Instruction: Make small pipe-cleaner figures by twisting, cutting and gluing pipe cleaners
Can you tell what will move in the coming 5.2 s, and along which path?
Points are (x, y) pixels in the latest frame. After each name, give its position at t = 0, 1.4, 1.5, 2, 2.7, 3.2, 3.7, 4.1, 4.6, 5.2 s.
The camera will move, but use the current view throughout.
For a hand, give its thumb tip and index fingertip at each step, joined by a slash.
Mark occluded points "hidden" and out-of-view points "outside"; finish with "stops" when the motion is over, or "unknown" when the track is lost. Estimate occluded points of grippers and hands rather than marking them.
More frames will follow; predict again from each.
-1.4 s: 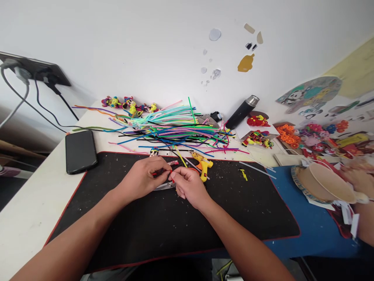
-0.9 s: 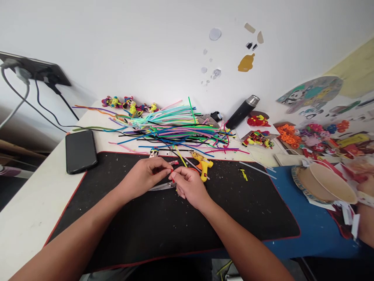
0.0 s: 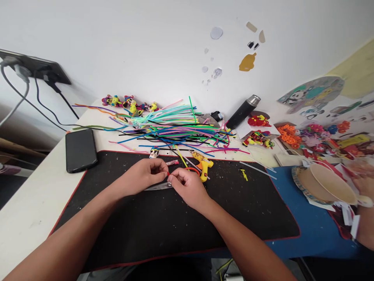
left hand: (170, 175)/(164, 178) (163, 180)/(159, 181) (162, 181)/(158, 182) (171, 174)/(167, 179) (166, 175)/(163, 176) (156, 179)/(155, 179) (166, 176)/(161, 179) (169, 176)/(163, 179) (163, 176)/(156, 179) (165, 173)/(158, 177)

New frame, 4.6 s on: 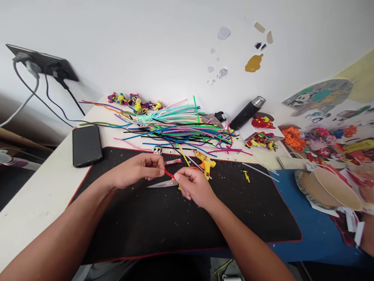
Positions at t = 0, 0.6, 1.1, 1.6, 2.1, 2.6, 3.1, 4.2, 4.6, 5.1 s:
short red pipe cleaner piece: (169, 174) (171, 173) (174, 169) (172, 171) (169, 175) (167, 178) (167, 182) (172, 168) (171, 177) (169, 181)
left hand: (166, 174)/(159, 176) (169, 171)/(161, 174) (163, 154)/(158, 160) (170, 164)/(167, 167) (170, 169)/(166, 174) (167, 175)/(163, 179) (163, 184)/(157, 186) (173, 166)/(169, 169) (172, 175)/(170, 178) (169, 183)/(166, 186)
right hand: (173, 175)/(175, 182) (177, 173)/(177, 179) (176, 171)/(179, 179) (175, 174)/(178, 182) (172, 178)/(176, 185) (172, 182)/(175, 188) (172, 182)/(174, 188) (170, 174)/(173, 180) (171, 181)/(175, 187) (170, 186)/(173, 191)

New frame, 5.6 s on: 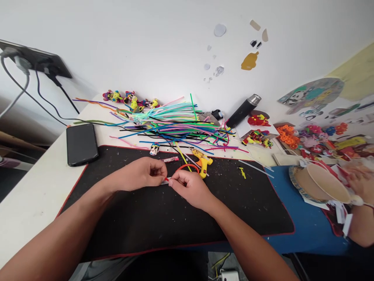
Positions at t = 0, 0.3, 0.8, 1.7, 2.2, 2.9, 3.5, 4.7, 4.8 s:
short red pipe cleaner piece: (167, 179) (173, 168) (173, 167) (173, 170) (173, 171) (175, 170) (174, 172) (175, 172) (176, 169)
left hand: (164, 182)/(160, 183) (173, 167)/(169, 170) (171, 162)/(169, 167) (172, 169)/(173, 172) (169, 170)/(171, 173) (170, 168)/(173, 165) (172, 170)/(173, 173) (175, 170)/(173, 173) (174, 166)/(172, 169)
right hand: (169, 182)/(173, 188) (170, 170)/(173, 177) (172, 171)/(175, 178) stops

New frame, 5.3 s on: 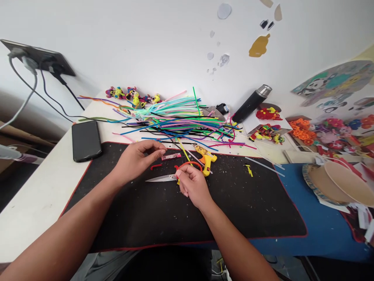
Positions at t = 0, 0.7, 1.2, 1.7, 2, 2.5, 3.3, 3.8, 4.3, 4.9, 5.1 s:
short red pipe cleaner piece: (176, 167) (175, 169) (176, 169) (176, 170) (177, 169) (176, 168) (170, 170) (168, 174) (156, 168) stops
left hand: (165, 151)/(164, 153) (168, 160)/(169, 160) (172, 168)/(175, 170) (173, 168)/(171, 173) (174, 168)/(171, 172) (176, 162)/(174, 167) (172, 172)/(167, 176) (169, 173)/(164, 176) (151, 166)/(148, 170) (151, 170)/(150, 174) (151, 171)/(149, 175)

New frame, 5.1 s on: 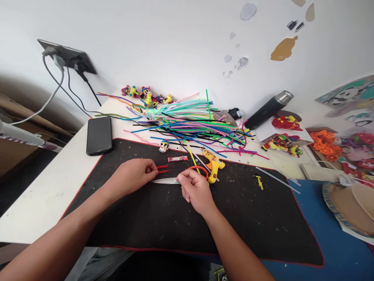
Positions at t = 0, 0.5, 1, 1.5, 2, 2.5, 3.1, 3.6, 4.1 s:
left hand: (156, 172)/(155, 175) (157, 169)/(154, 175) (154, 172)/(151, 177) (154, 172)/(151, 177) (154, 174)/(150, 175) (157, 175)/(163, 173) (156, 175)/(161, 175) (156, 173)/(156, 171) (158, 172)/(158, 170)

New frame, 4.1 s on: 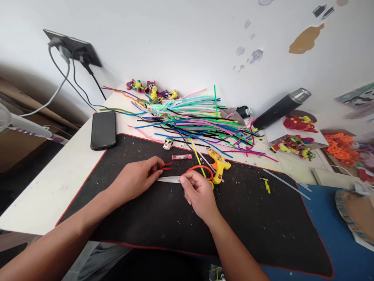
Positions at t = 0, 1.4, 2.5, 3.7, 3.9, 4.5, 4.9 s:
small pink packet: (182, 156) (186, 156) (188, 154) (206, 154) (205, 155) (202, 153) (203, 153)
left hand: (161, 170)/(161, 168) (181, 156)/(176, 159) (184, 156)/(180, 156) (213, 154)/(191, 163) (213, 156)/(192, 164) (211, 158)/(192, 166) (214, 156)/(192, 164)
right hand: (180, 176)/(181, 185) (190, 152)/(190, 160) (197, 155)/(197, 163) (216, 149)/(210, 157) (215, 149)/(210, 158) unknown

